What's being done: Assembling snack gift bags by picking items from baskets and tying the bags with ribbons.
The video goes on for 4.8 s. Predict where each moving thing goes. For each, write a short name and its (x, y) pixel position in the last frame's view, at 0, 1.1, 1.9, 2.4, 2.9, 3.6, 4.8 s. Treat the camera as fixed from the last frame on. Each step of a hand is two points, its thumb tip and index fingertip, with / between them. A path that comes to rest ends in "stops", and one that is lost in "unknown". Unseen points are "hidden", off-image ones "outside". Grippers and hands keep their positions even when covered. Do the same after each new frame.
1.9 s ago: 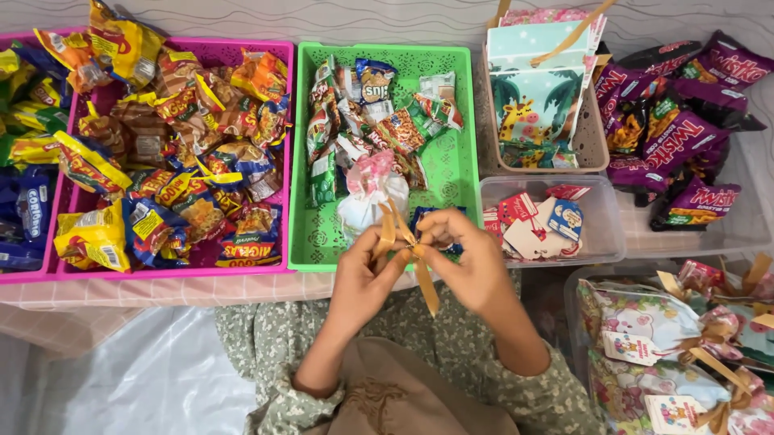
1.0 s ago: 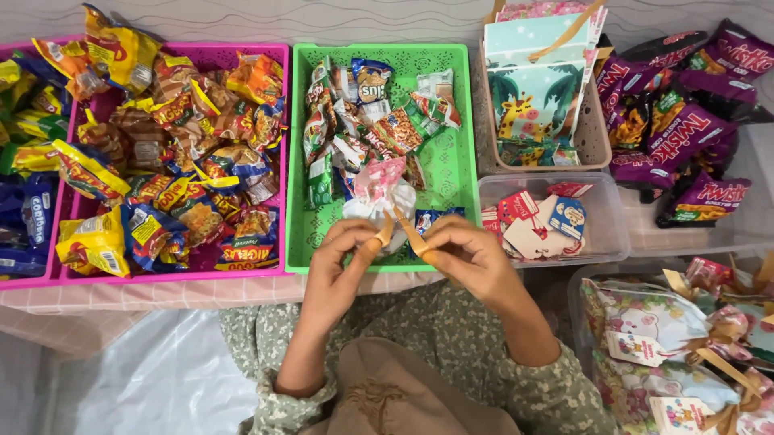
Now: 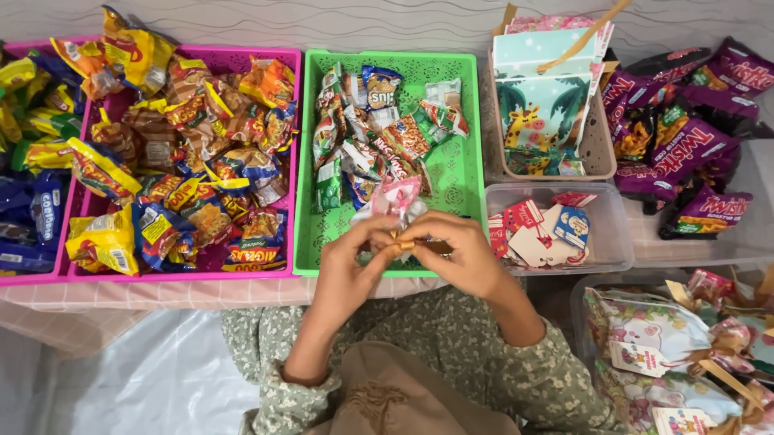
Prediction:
white and pink gift bag with gold ribbon and tag: (393, 211) (390, 209) (389, 219) (382, 220) (375, 216) stops
left hand: (399, 250)/(392, 220) (383, 240)/(395, 238) (347, 217)/(324, 204) (341, 216)/(328, 206) (381, 221)/(348, 182) stops
right hand: (411, 247)/(402, 242) (409, 244)/(412, 235) (435, 208)/(438, 216) (426, 210)/(431, 215) (386, 229)/(391, 221) (386, 224)/(389, 227) (365, 209)/(367, 208)

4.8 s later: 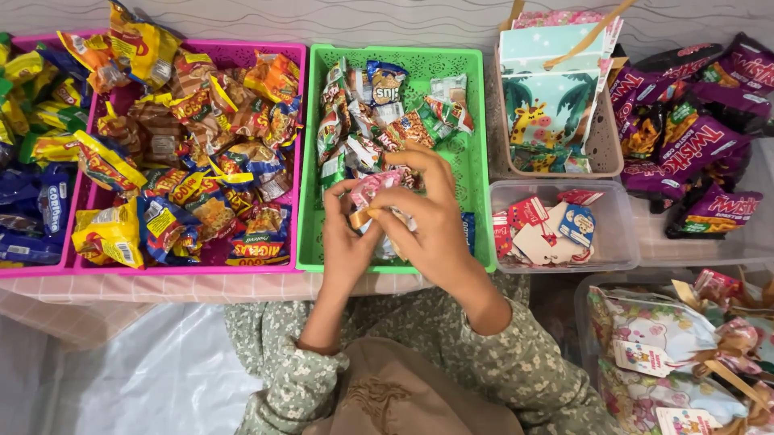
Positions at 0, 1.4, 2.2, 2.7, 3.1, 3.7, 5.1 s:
white and pink gift bag with gold ribbon and tag: (382, 213) (383, 217) (376, 208) (382, 186) (398, 192) (667, 269) outside
left hand: (383, 216)/(355, 181) (359, 207)/(357, 216) (380, 239)/(359, 196) (388, 207)/(366, 168) (401, 213)/(383, 176) (392, 228)/(396, 205) (375, 233)/(379, 218)
right hand: (373, 207)/(375, 207) (402, 215)/(404, 216) (422, 203)/(418, 183) (399, 249)/(416, 166) (413, 246)/(431, 179) (649, 322)/(684, 292) outside

